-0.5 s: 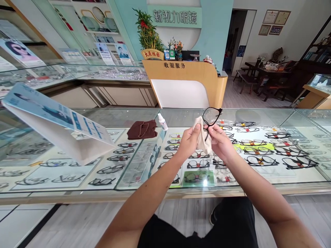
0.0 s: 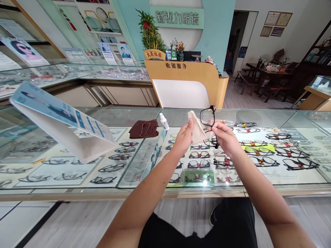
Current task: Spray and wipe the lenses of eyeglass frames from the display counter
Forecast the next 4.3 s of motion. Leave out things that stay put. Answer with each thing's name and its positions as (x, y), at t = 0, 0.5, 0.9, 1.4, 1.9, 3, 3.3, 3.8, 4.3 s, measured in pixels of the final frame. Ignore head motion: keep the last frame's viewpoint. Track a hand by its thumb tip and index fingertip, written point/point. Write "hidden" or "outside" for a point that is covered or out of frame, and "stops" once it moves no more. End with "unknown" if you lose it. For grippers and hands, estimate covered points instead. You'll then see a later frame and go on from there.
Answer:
black-framed eyeglasses: (210, 127) (206, 131) (208, 129) (205, 131) (206, 135) (204, 137) (203, 139) (205, 136) (205, 137)
left hand: (192, 118)/(196, 128) (197, 120)/(202, 126) (203, 124)/(203, 125) (197, 120)/(199, 123) (206, 127)/(201, 125) (206, 129)/(200, 128) (196, 119)/(195, 132) (206, 132)/(201, 126) (197, 120)/(197, 131)
right hand: (211, 126)/(212, 132) (203, 135)/(206, 138) (205, 131)/(206, 136) (201, 136)/(205, 139) (201, 135)/(202, 138) (201, 139)/(200, 140) (199, 139)/(199, 141) (203, 136)/(203, 140) (203, 136)/(204, 138)

